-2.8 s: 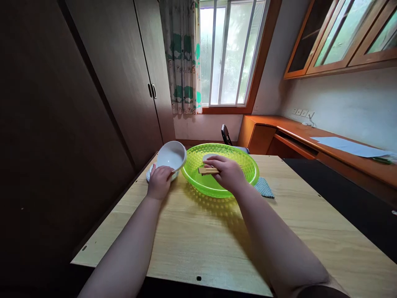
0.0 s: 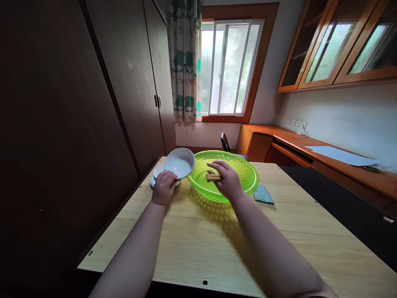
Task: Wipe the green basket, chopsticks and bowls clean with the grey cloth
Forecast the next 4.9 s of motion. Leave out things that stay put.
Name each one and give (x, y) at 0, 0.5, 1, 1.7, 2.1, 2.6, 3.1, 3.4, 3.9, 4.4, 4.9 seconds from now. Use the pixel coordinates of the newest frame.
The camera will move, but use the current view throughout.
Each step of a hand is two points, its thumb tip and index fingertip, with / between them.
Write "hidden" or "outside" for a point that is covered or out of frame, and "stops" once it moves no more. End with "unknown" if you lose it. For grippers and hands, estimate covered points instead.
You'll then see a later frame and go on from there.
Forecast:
white ceramic bowl: (180, 163) (166, 166) stops
bunch of wooden chopsticks: (215, 177) (226, 169) (236, 171) (197, 194) (191, 185) (149, 168) (151, 184) (152, 189) (154, 186) (157, 189) (157, 189)
left hand: (175, 178)/(177, 178) (167, 175)/(167, 173) (169, 175)/(168, 169) (186, 183)/(191, 181) (185, 178)/(186, 177) (153, 169)/(149, 170) (153, 180)/(152, 180) (153, 182)/(150, 180) (154, 183)/(153, 180) (150, 172)/(149, 167) (196, 175)/(187, 173)
right hand: (210, 171)/(205, 165) (222, 165)/(223, 174) (228, 162)/(223, 171) (190, 194)/(188, 189) (191, 196)/(186, 192) (181, 214)/(175, 206) (179, 219)/(176, 215) (180, 219)/(176, 215) (180, 219)/(177, 215) (201, 200)/(195, 196) (260, 188)/(264, 187)

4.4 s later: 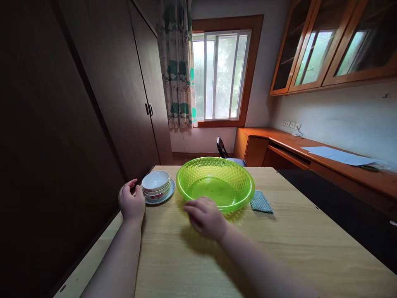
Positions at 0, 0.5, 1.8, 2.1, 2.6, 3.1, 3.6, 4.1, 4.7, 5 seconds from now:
green plastic basket: (215, 185) (215, 185) (209, 174) (212, 174) (216, 173) (221, 175) stops
grey cloth: (261, 203) (258, 200) (252, 200) (251, 202) (246, 191) (221, 205) (224, 199) (221, 198) (221, 201) (234, 199)
left hand: (138, 185)/(137, 180) (188, 186)/(179, 184) (197, 199)/(195, 192) (197, 200)/(196, 193) (202, 203)/(198, 196) (205, 205)/(202, 197) (206, 206)/(205, 198) (206, 202)/(201, 193) (206, 206)/(206, 200) (205, 206)/(205, 199)
right hand: (191, 216)/(185, 211) (258, 196)/(261, 195) (255, 200)/(255, 189) (252, 200)/(256, 191) (252, 191)/(251, 184) (223, 210)/(220, 197) (221, 209)/(220, 197) (216, 207)/(216, 199) (215, 210)/(216, 199) (220, 206)/(226, 198)

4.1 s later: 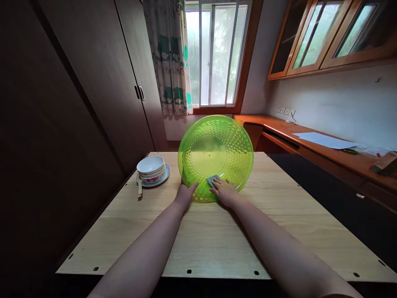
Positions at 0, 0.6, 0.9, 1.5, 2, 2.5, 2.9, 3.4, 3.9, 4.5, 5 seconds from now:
grey cloth: (213, 180) (213, 183) (225, 180) (221, 181) (212, 183) (222, 180) (213, 183) (221, 181) (223, 180) (219, 183) (213, 184)
right hand: (209, 188)/(209, 181) (208, 190)/(209, 181) (212, 187)/(219, 180) (211, 188)/(215, 180) (206, 194)/(206, 183) (212, 188)/(215, 180) (207, 193)/(207, 183) (212, 190)/(214, 181) (213, 189)/(216, 181) (211, 191)/(213, 182) (206, 195)/(207, 183)

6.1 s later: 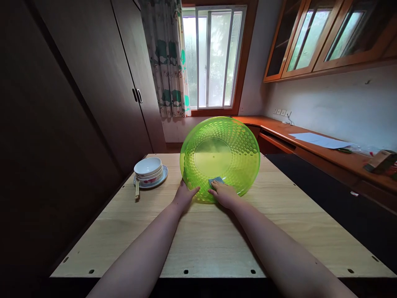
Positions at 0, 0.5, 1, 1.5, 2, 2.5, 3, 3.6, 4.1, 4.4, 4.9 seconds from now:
grey cloth: (216, 181) (214, 183) (222, 182) (221, 183) (216, 184) (211, 185) (208, 185) (210, 184) (211, 184) (219, 181) (219, 183)

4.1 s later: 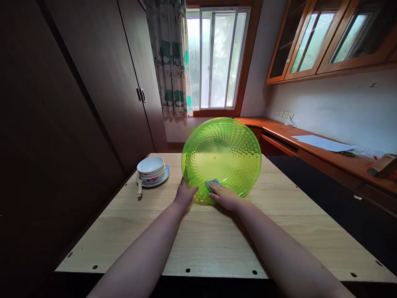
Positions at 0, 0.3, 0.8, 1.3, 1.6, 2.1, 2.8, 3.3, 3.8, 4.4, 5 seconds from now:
grey cloth: (213, 184) (221, 182) (220, 183) (215, 186) (223, 183) (216, 184) (211, 187) (216, 186) stops
left hand: (197, 186)/(192, 172) (197, 186)/(192, 172) (196, 186)/(192, 172) (197, 186)/(192, 172) (198, 186)/(192, 172) (207, 191)/(198, 176) (201, 188)/(191, 172) (200, 188)/(192, 172) stops
right hand: (209, 193)/(209, 183) (212, 190)/(215, 182) (214, 186)/(215, 188) (214, 187)/(213, 188) (221, 184)/(221, 186) (214, 185)/(213, 185) (211, 188)/(207, 187) (215, 187)/(215, 190) (219, 187)/(219, 190) (220, 187)/(220, 190) (216, 187)/(217, 190)

